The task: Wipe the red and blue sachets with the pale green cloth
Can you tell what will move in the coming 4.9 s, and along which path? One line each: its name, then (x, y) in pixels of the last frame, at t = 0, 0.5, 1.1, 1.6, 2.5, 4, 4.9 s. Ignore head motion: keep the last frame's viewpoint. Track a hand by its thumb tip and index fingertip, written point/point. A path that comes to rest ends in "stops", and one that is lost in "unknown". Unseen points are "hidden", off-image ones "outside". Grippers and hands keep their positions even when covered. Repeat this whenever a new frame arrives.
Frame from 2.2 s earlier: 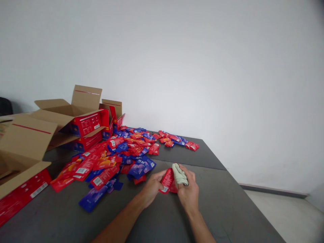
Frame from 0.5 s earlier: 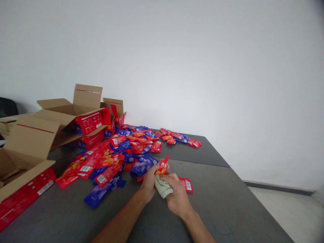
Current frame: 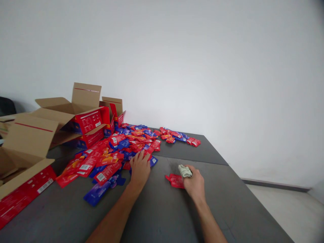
pale green cloth: (185, 171) (180, 175) (177, 173) (174, 174) (181, 171) (163, 183) (189, 192)
red sachet: (145, 153) (131, 164) (131, 164) (131, 164) (131, 164) (131, 164) hidden
red sachet: (176, 181) (174, 182) (168, 179) (169, 175) (168, 170) (165, 170) (137, 154)
left hand: (147, 161)/(150, 155) (171, 180)/(175, 175) (168, 183)/(169, 180) (167, 186)/(173, 165) (164, 174)/(164, 167) (164, 164)/(170, 169) (139, 160)/(141, 153)
right hand: (185, 172)/(184, 167) (179, 176)/(177, 173) (177, 172)/(176, 167) (176, 174)/(175, 166) (183, 172)/(183, 164) (169, 189)/(158, 177) (177, 194)/(172, 174)

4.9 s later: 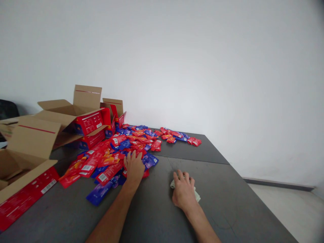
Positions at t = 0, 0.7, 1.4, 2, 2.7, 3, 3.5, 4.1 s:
red sachet: (139, 155) (132, 163) stops
bunch of red and blue sachets: (178, 136) (178, 136) (178, 136) (178, 136) (180, 135) (180, 138) (181, 141) (187, 152)
left hand: (141, 160)/(142, 153) (164, 177)/(162, 169) (164, 178)/(167, 164) (171, 145)/(172, 136) (178, 129)/(172, 126) (177, 129)/(171, 127) (178, 133)/(173, 131) (184, 144)/(179, 140)
right hand: (179, 193)/(173, 174) (174, 184)/(171, 177) (171, 181)/(174, 171) (185, 147)/(187, 143) (187, 131)/(190, 130) (184, 131)/(188, 132) (185, 136)/(188, 136) (192, 149)/(196, 147)

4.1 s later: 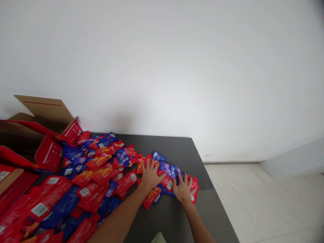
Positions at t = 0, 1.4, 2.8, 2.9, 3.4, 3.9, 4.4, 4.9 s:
pale green cloth: (159, 238) (159, 238) outside outside outside (121, 241) outside outside
bunch of red and blue sachets: (168, 179) (165, 241) outside outside stops
left hand: (165, 174)/(159, 163) (164, 242)/(160, 217) outside outside outside outside outside outside
right hand: (175, 178)/(180, 171) (173, 232)/(177, 223) unknown

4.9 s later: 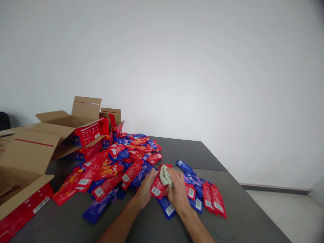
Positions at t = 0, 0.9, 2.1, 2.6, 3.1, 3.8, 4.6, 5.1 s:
pale green cloth: (166, 176) (163, 184) (162, 182) (173, 174) (177, 174) (166, 179) (176, 173) (163, 182)
red sachet: (159, 185) (152, 180) (156, 169) (136, 161) (132, 170) stops
red sachet: (162, 193) (162, 193) (162, 193) (162, 193) (161, 189) (159, 184) (159, 177) (154, 174)
left hand: (156, 168)/(165, 171) (156, 174)/(155, 168) (156, 171)/(156, 163) (145, 171)/(147, 165) unknown
right hand: (170, 185)/(164, 170) (164, 187)/(167, 173) (167, 188)/(161, 173) (175, 180)/(173, 168) (177, 177)/(179, 166) (167, 184)/(164, 171) (174, 177)/(178, 165) (163, 187)/(165, 171)

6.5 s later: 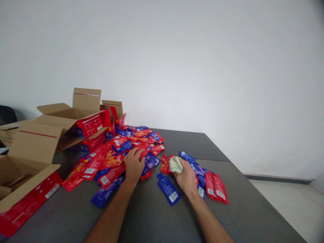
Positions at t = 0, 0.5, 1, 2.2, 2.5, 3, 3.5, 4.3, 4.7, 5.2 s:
pale green cloth: (176, 165) (177, 164) (181, 162) (165, 173) (158, 187) (168, 171) (164, 173) (161, 179) (166, 172) (177, 165)
red sachet: (140, 154) (134, 161) stops
blue sachet: (169, 189) (172, 195) (160, 171) (159, 183) (155, 169) (155, 173) (161, 165) (163, 166) (160, 161) (136, 149)
left hand: (144, 157)/(145, 150) (167, 200)/(183, 194) (162, 167)/(164, 162) (161, 163)/(164, 161) (153, 158)/(154, 156) (153, 165)/(153, 160) (161, 160)/(163, 159) (162, 162)/(164, 158) (159, 161)/(162, 154) (139, 155)/(139, 147)
right hand: (178, 169)/(176, 158) (179, 169)/(178, 157) (181, 165)/(186, 154) (170, 179)/(162, 167) (165, 190)/(153, 182) (167, 174)/(165, 162) (166, 179)/(162, 165) (166, 182)/(157, 171) (168, 174)/(164, 164) (178, 167)/(176, 159)

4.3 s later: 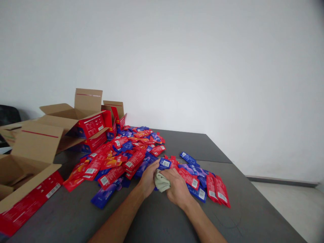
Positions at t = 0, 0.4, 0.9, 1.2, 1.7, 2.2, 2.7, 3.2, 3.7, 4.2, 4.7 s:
pale green cloth: (161, 181) (167, 173) (177, 166) (178, 166) (176, 167) (172, 170) (167, 173) (173, 168) (172, 170) (169, 171) (167, 171)
blue sachet: (163, 167) (160, 162) (136, 150) (129, 159) stops
red sachet: (165, 165) (165, 165) (165, 165) (165, 165) (165, 165) (164, 171) (164, 164) (165, 175) (164, 173) (158, 161) (158, 164)
left hand: (162, 163)/(165, 159) (159, 162)/(162, 155) (139, 156)/(140, 148) (159, 165)/(163, 164) (163, 170)/(165, 168) (163, 172)/(166, 169) (163, 176)/(166, 163) (166, 185)/(174, 163) (161, 184)/(171, 162) (158, 167)/(161, 155) (163, 165)/(163, 159)
right hand: (167, 184)/(158, 173) (169, 175)/(165, 166) (178, 169)/(176, 161) (179, 169)/(177, 160) (178, 171)/(174, 162) unknown

